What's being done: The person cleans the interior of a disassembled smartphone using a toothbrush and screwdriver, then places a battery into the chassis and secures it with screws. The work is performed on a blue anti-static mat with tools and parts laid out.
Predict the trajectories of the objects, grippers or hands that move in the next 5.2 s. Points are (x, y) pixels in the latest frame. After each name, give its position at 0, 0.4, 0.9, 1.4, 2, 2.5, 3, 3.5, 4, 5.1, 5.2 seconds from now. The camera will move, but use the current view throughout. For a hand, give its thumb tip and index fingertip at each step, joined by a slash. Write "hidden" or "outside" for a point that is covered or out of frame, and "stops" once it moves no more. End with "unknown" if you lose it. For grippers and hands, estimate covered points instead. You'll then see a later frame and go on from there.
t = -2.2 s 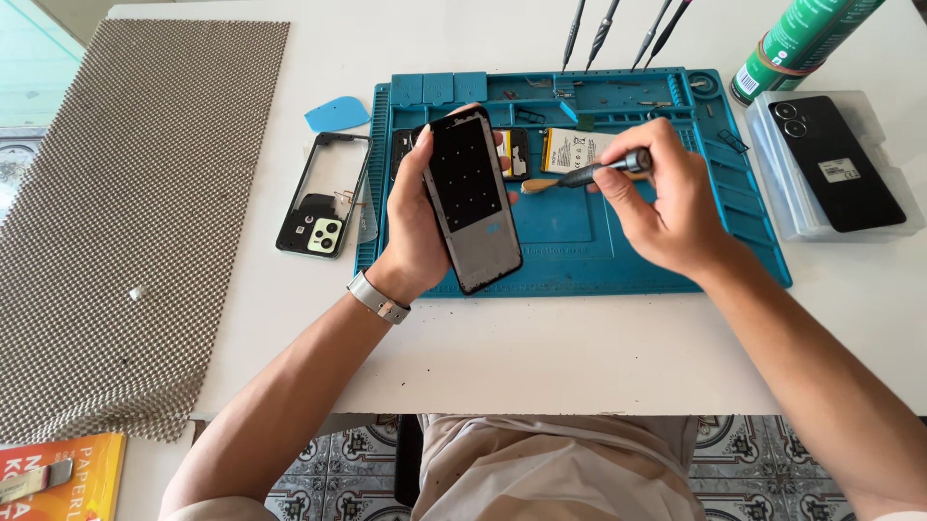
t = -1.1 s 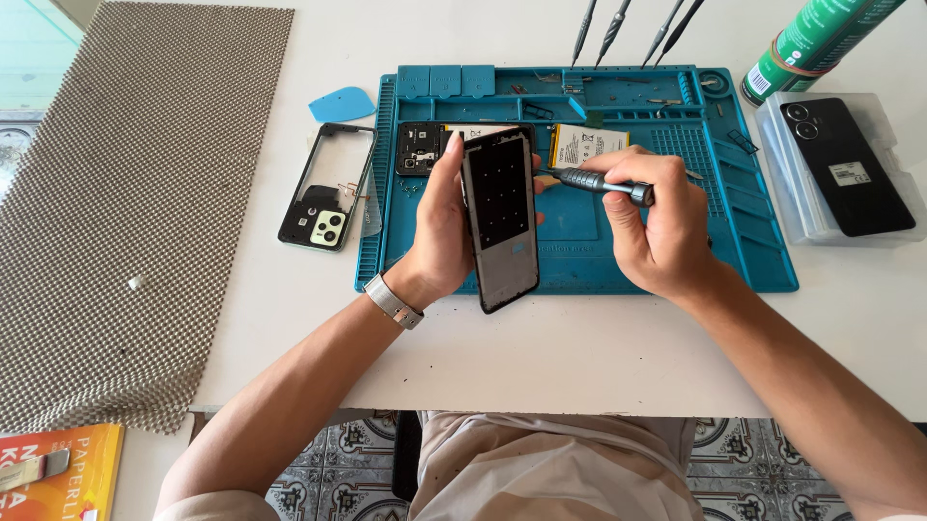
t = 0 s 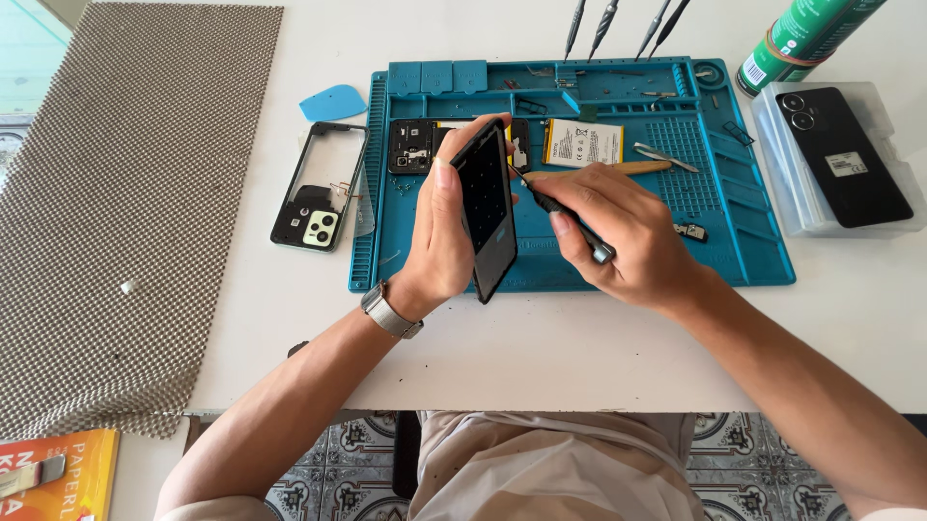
dark gray precision screwdriver: (569, 220) (569, 239) (564, 245) (567, 254) (577, 224) (573, 222) (571, 238) (585, 232) (585, 233) stops
left hand: (440, 166)/(498, 117) (436, 160)/(495, 115) (420, 147)/(483, 111) (415, 145)/(480, 112) (424, 149)/(487, 116) (421, 149)/(489, 120) (416, 145)/(485, 118) (429, 145)/(497, 118) (430, 146)/(500, 119) (423, 144)/(491, 116) (422, 144)/(490, 118)
right hand: (553, 210)/(542, 184) (550, 223)/(537, 211) (546, 227)/(533, 222) (542, 243)/(533, 248) (558, 215)/(541, 207) (554, 215)/(538, 211) (539, 243)/(532, 229) (547, 229)/(531, 215) (550, 231)/(532, 217) (545, 236)/(530, 227) (545, 243)/(530, 238)

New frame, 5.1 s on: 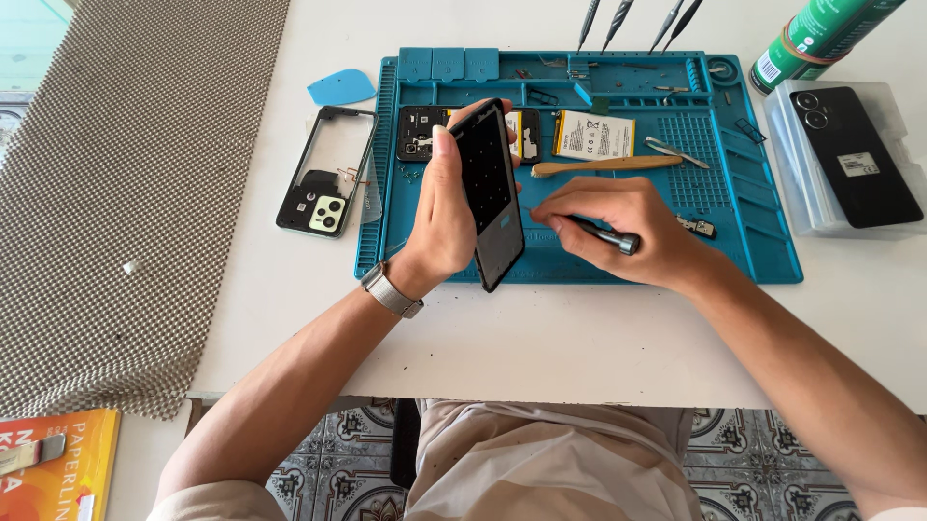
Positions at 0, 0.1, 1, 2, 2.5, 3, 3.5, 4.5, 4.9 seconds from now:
phone chassis with metal plate: (490, 195) (490, 195) (485, 196) (513, 241) (487, 188) (512, 187) (510, 215) (523, 216) (525, 220)
dark gray precision screwdriver: (595, 230) (598, 234) (573, 249) (549, 240) (568, 234) (554, 228) (551, 247) (655, 138) (614, 205)
wooden toothbrush: (605, 165) (605, 165) (605, 165) (605, 165) (605, 165) (605, 165) (605, 165) (609, 159) (548, 224)
left hand: (438, 132)/(506, 107) (436, 132)/(504, 108) (424, 142)/(512, 113) (460, 166)/(554, 166) (395, 137)/(455, 131) (432, 121)/(487, 115) (482, 256)/(487, 177) (469, 258)/(471, 174) (464, 261)/(470, 187)
right hand: (556, 230)/(541, 221) (556, 236)/(541, 231) (543, 267)/(530, 251) (525, 242)/(514, 195) (516, 248)/(526, 205) (527, 242)/(537, 189) (535, 254)/(533, 219) (617, 174)/(631, 150) (580, 230)/(567, 222)

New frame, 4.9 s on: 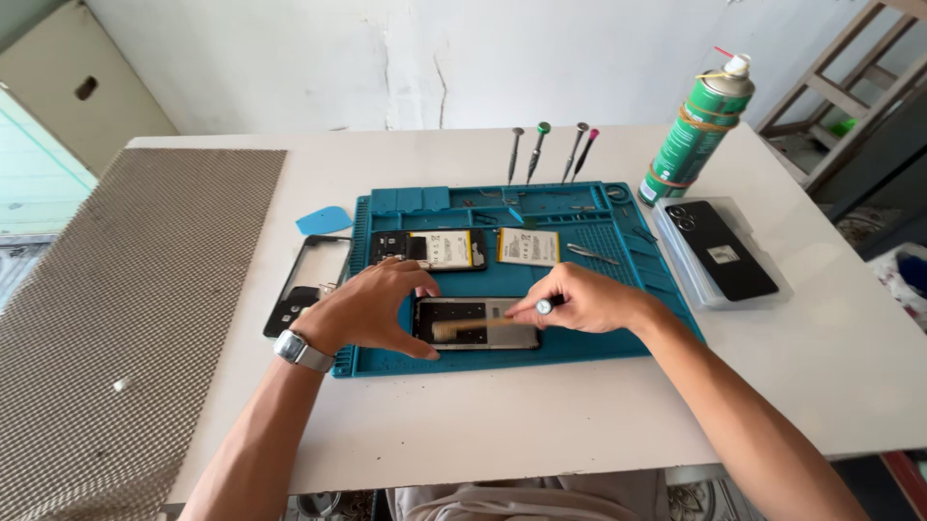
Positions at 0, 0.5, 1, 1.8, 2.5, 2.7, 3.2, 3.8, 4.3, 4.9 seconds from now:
phone chassis with metal plate: (478, 323) (476, 323) (477, 280) (483, 322) (483, 322) (483, 322) (477, 321) (483, 325) (484, 327) (480, 339)
dark gray precision screwdriver: (547, 305) (606, 253) (621, 233) (597, 241) (561, 273) (558, 270) (563, 275) (565, 281) (558, 286) (533, 311)
wooden toothbrush: (492, 323) (561, 281) (591, 234) (543, 255) (569, 240) stops
white battery with yellow edges: (529, 247) (529, 247) (529, 247) (529, 247) (529, 252) (529, 253) (536, 272) (538, 273) (512, 274) (493, 311)
left hand: (428, 361)/(430, 297) (429, 353)/(432, 295) (428, 266)/(425, 272) (434, 286)/(412, 304) (488, 357)/(464, 295) (462, 361)/(437, 269) (446, 362)/(441, 287) (458, 360)/(447, 326) (460, 358)/(461, 342) (460, 353)/(460, 344)
right hand: (523, 327)/(513, 322) (585, 282)/(573, 273) (605, 242)/(611, 235) (577, 248)/(582, 236) (540, 280)/(545, 242) (540, 279)/(542, 241) (545, 306)/(560, 263) (546, 309)/(555, 240) (530, 306)/(523, 247) (532, 320)/(491, 274)

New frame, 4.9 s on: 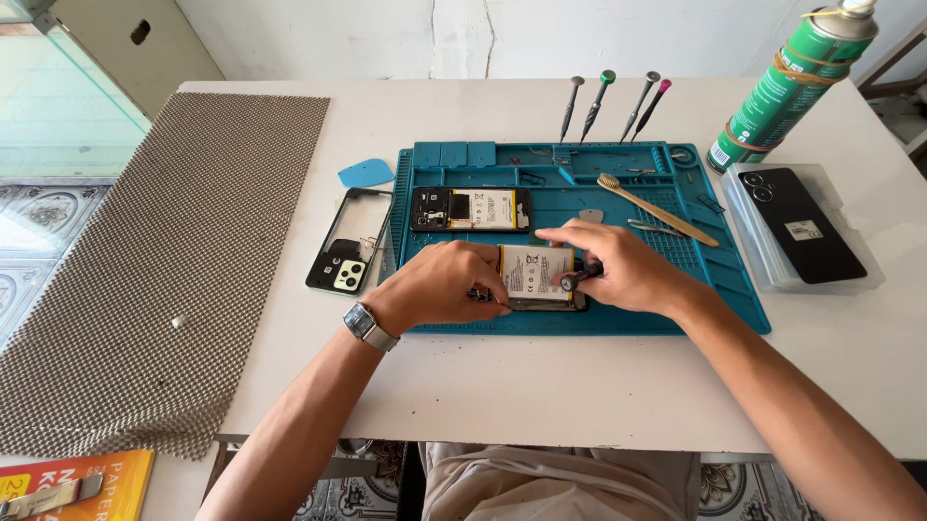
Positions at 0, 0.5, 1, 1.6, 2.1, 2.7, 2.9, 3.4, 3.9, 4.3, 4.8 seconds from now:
phone chassis with metal plate: (521, 301) (526, 299) (522, 302) (522, 303) (522, 303) (521, 301) (521, 301) (513, 283) stops
dark gray precision screwdriver: (581, 275) (596, 273) (599, 267) (592, 260) (592, 257) (577, 257) (573, 262) (573, 278) stops
left hand: (501, 313)/(501, 305) (517, 306)/(512, 280) (518, 296)/(516, 270) (518, 281)/(510, 258) (518, 285)/(518, 249) (517, 291)/(516, 255) (516, 295)/(514, 255) (488, 315)/(487, 263) (490, 308)/(476, 286) (502, 321)/(484, 286) (492, 318)/(481, 287)
right hand: (579, 284)/(538, 233) (559, 303)/(543, 268) (560, 316)/(547, 268) (559, 298)/(552, 258) (559, 295)/(561, 258) (556, 277)/(554, 258) (549, 284)/(549, 264) (549, 308)/(542, 283) stops

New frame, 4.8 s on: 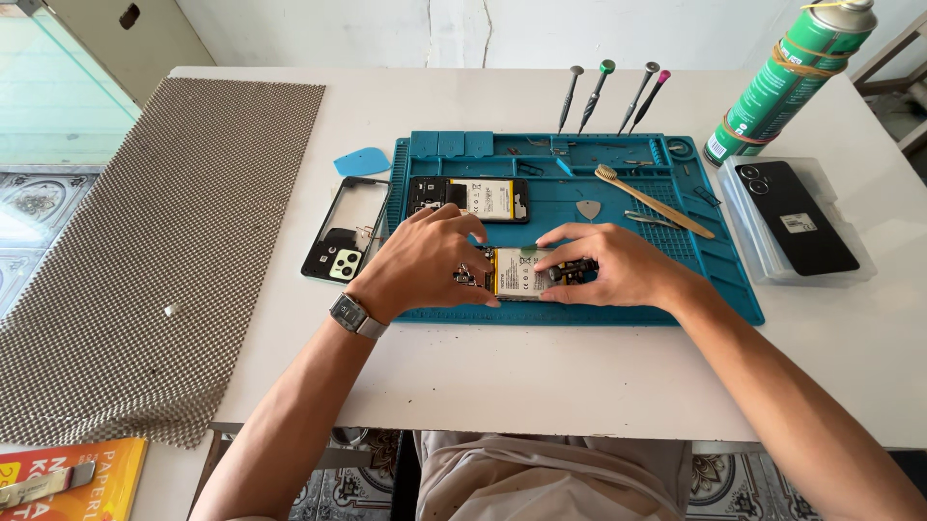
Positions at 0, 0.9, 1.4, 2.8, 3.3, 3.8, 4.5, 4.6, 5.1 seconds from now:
dark gray precision screwdriver: (574, 269) (585, 264) (600, 266) (587, 276) (593, 275) (600, 275) (599, 271) (599, 271) (599, 254)
left hand: (490, 311)/(479, 279) (495, 324)/(474, 281) (504, 317)/(478, 279) (493, 316)/(479, 266) (493, 318)/(475, 276) (486, 315)/(476, 271) (491, 317)/(485, 250) stops
right hand: (549, 303)/(542, 276) (563, 311)/(555, 268) (585, 318)/(579, 274) (562, 321)/(581, 279) (574, 319)/(577, 273) (581, 323)/(574, 276) (575, 323)/(576, 274) (574, 319)/(577, 271) (575, 272)/(582, 261)

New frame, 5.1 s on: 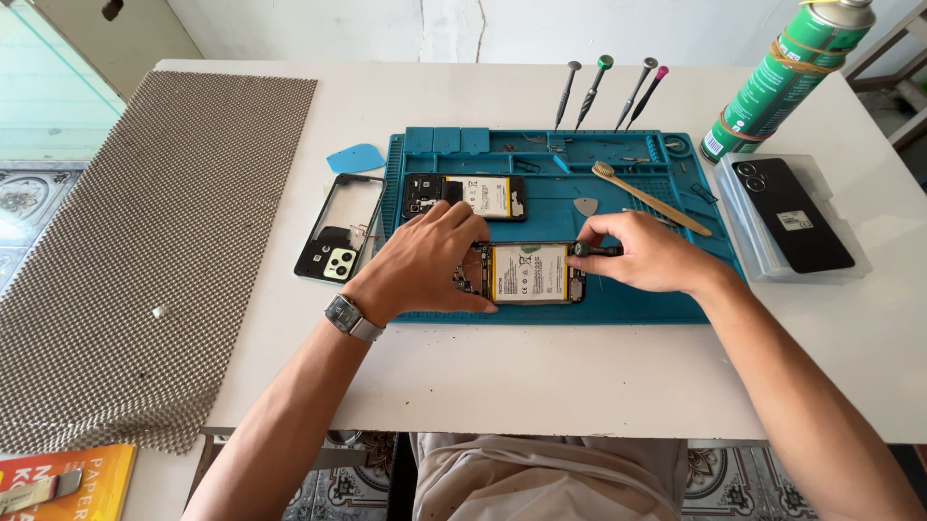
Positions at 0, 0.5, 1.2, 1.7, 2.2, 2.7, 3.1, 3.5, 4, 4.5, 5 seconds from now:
phone chassis with metal plate: (517, 274) (517, 267) (517, 267) (514, 255) (509, 252) (508, 253) (518, 255) stops
dark gray precision screwdriver: (597, 249) (596, 242) (592, 241) (595, 229) (592, 241) (590, 242) (584, 234) (578, 229) (584, 220) stops
white battery with yellow edges: (530, 272) (528, 265) (529, 265) (524, 254) (519, 251) (520, 250) (526, 252) (524, 254) (528, 254) stops
left hand: (491, 314)/(480, 243) (489, 308)/(471, 250) (489, 308)/(469, 252) (521, 302)/(525, 208) (532, 293)/(553, 234) (529, 293)/(554, 241) (530, 291)/(556, 241) (531, 290)/(555, 241) (527, 294)/(555, 239) (534, 296)/(541, 224) (535, 298)/(540, 221)
right hand: (573, 267)/(579, 256) (581, 264)/(578, 250) (577, 268)/(576, 251) (584, 252)/(561, 223) (573, 276)/(548, 222) (572, 275)/(550, 222) (562, 252)/(550, 239) (562, 252)/(551, 239) (564, 243)/(558, 239) (557, 246)/(553, 240) (560, 238)/(557, 241)

